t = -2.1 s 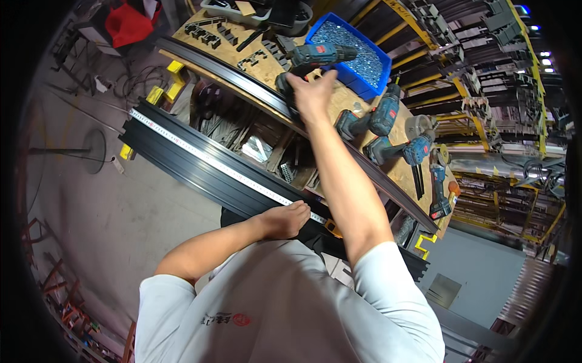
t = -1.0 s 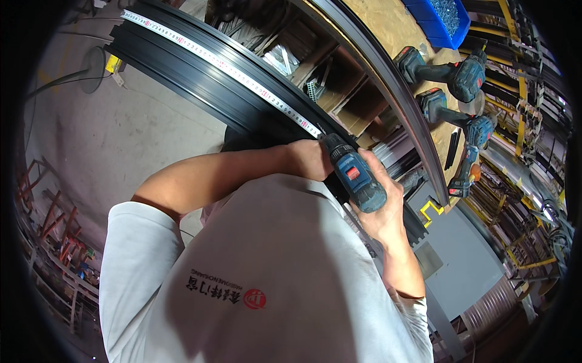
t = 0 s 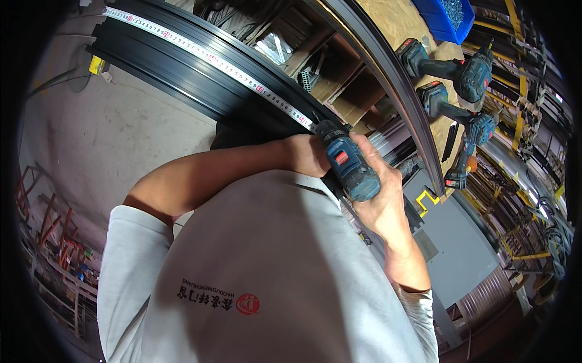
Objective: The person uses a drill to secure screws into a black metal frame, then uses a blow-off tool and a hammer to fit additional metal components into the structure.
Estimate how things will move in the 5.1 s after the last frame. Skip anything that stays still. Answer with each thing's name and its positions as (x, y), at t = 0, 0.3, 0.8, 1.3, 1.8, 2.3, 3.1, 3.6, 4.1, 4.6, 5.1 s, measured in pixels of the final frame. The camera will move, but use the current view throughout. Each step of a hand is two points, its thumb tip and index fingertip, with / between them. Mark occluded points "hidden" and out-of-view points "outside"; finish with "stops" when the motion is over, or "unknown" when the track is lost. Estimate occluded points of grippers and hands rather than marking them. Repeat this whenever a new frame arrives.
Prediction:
blue cordless drill: (348, 163) (344, 165) (348, 159) (409, 183) (401, 211) (338, 194) (329, 186) (321, 188) (322, 189) (331, 188) (322, 205)
yellow tape measure: hidden hidden hidden (360, 169) (304, 123) (241, 16) (247, 11) (252, 16) (254, 18) (257, 13) (250, 21)
left hand: (334, 172)/(344, 163) (333, 182)/(338, 167) (325, 179)/(333, 173) (332, 160)/(345, 141) (300, 130)/(307, 122) (244, 23)/outside (254, 20)/outside stops
right hand: (353, 181)/(355, 140) (346, 179)/(351, 146) (348, 176)/(350, 131) (396, 205)/(411, 160) (388, 223)/(415, 192) (337, 207)/(350, 171) (327, 201)/(338, 160) (324, 203)/(332, 157) (323, 200)/(332, 154) (327, 202)/(339, 161) (321, 217)/(330, 177)

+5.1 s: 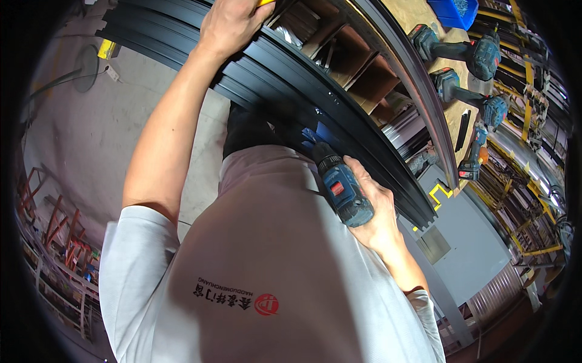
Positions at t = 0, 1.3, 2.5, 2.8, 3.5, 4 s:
blue cordless drill: (343, 189) (332, 189) (427, 233) (443, 210) (435, 234) (406, 212)
yellow tape measure: (266, 3) hidden (265, 1) (341, 159) (457, 105) (460, 107)
left hand: (272, 5)/outside (271, 7)/outside outside (333, 140)/(332, 135) (450, 103)/(451, 92) (257, 53)/(256, 36)
right hand: (341, 202)/(350, 158) (337, 202)/(339, 156) (416, 234)/(424, 225) (434, 209)/(439, 204) (425, 235)/(440, 225) (397, 219)/(417, 196)

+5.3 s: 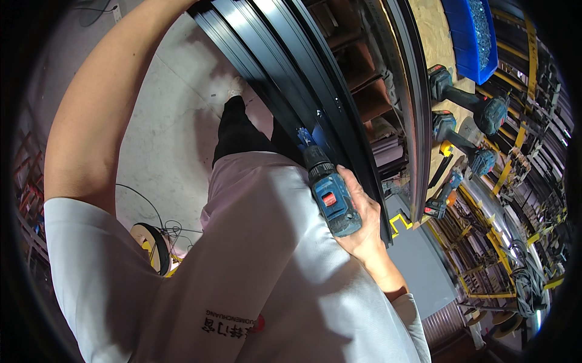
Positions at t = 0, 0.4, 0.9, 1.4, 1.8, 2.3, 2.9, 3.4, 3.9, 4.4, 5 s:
blue cordless drill: (332, 196) (327, 200) (331, 199) (332, 197) (332, 197) (324, 184) (357, 185) (352, 185) stops
right hand: (326, 208)/(344, 165) (322, 215)/(338, 162) (330, 211)/(338, 157) (329, 209)/(338, 154) (328, 211)/(337, 153) (327, 201)/(331, 147) (342, 199)/(363, 148) (346, 199)/(358, 146) (353, 192)/(355, 142) (353, 192)/(356, 140) (346, 197)/(353, 141)

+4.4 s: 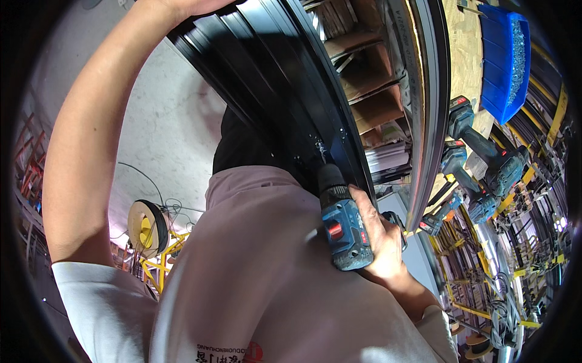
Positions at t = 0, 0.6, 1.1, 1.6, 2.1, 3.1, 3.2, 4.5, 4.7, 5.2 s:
blue cordless drill: (344, 225) (344, 226) (343, 226) (336, 207) (381, 219) (371, 214) (370, 215) (374, 214) (372, 215) (376, 211)
right hand: (342, 231)/(353, 185) (334, 235)/(350, 182) (336, 236)/(355, 182) (334, 222)/(348, 169) (360, 227)/(385, 185) (361, 225)/(376, 181) (361, 226)/(375, 183) (377, 198)/(367, 196) (368, 223)/(373, 190) (370, 226)/(380, 177)

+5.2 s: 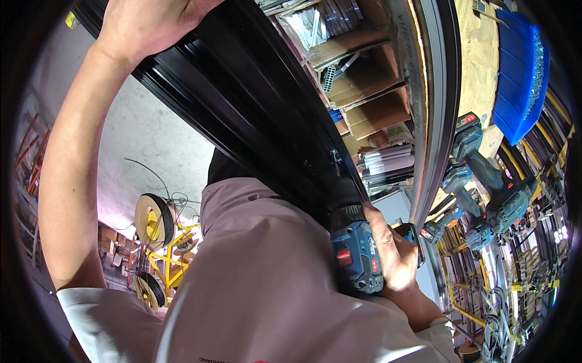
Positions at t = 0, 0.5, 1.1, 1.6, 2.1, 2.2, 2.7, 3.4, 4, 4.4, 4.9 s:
blue cordless drill: (356, 249) (356, 237) (375, 308) (413, 304) (445, 254) (447, 249) (449, 242) (442, 252) stops
yellow tape measure: hidden hidden (459, 196) (459, 196) (458, 179) (458, 175) (457, 206) (367, 267) (337, 275) (365, 279) (371, 263)
left hand: outside outside outside (395, 205)/(409, 202) (442, 168)/(459, 157) (441, 163)/(461, 153) (450, 195)/(453, 184) (382, 255)/(372, 243) (339, 262)/(337, 253) (353, 233)/(347, 228) (353, 213)/(347, 209)
right hand: (357, 251)/(369, 206) (358, 235)/(364, 205) (347, 291)/(378, 274) (413, 287)/(418, 292) (445, 238)/(448, 241) (446, 235)/(449, 237) (447, 227)/(446, 223) (363, 267)/(371, 255) (340, 261)/(345, 259) (382, 264)/(382, 261) (378, 242)/(378, 240)

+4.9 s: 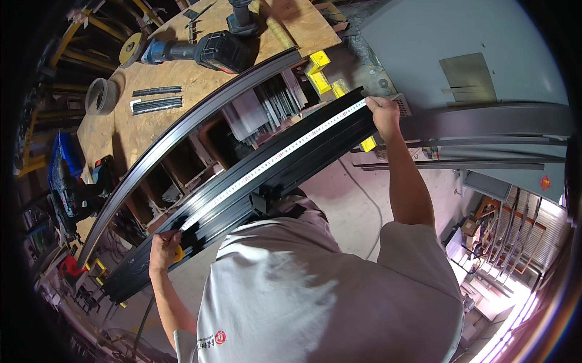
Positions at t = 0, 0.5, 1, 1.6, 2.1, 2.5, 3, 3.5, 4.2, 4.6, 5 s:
blue cordless drill: (241, 13) (241, 13) outside (229, 198) (213, 218) (213, 216) (210, 217) (200, 220) (198, 218) (198, 216) (208, 223)
yellow tape measure: (176, 252) (179, 250) (180, 247) (179, 246) (178, 245) (178, 244) (178, 244) (178, 243) (209, 261) (146, 211) hidden
left hand: (179, 235)/(179, 238) (182, 232)/(180, 236) (184, 229)/(181, 233) (186, 230)/(184, 234) (186, 229)/(184, 232) (187, 228)/(185, 232) (186, 228)/(185, 231) (187, 228)/(187, 232) (222, 251)/(212, 237) (151, 190)/(146, 194) (130, 122)/(130, 120)
right hand: (366, 99)/(368, 98) (281, 42)/(291, 24) outside (264, 204)/(228, 166) (243, 220)/(213, 194) (243, 217)/(215, 191) (241, 218)/(212, 191) (232, 219)/(203, 196) (232, 208)/(206, 190) (229, 209)/(209, 191) (239, 224)/(213, 197)

